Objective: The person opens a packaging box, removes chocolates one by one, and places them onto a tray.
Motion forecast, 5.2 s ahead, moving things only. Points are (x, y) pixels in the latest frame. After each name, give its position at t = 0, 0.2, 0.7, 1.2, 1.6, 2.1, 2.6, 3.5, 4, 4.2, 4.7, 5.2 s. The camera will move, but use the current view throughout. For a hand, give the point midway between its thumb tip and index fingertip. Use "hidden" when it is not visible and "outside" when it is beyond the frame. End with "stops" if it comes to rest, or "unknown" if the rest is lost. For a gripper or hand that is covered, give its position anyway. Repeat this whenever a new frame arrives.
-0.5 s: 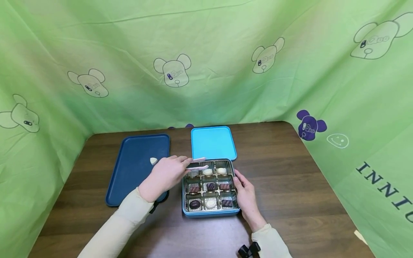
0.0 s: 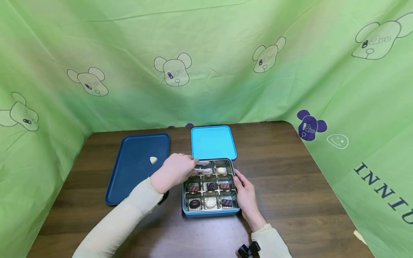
pale pink tongs: (200, 167) (202, 167) (206, 168) (208, 170) (208, 172) (209, 172) (209, 172) (206, 170) (202, 166) (197, 164) (172, 159) (146, 169)
white oval chocolate: (207, 171) (207, 171) (207, 171) (207, 171) (207, 171) (207, 171) (207, 171) (210, 171) (208, 167) (205, 164) (181, 156) (157, 163)
left hand: (207, 169) (206, 169) (209, 169) (210, 171) (211, 172) (211, 173) (212, 173) (209, 173) (207, 171) (203, 168) (181, 160) (157, 171)

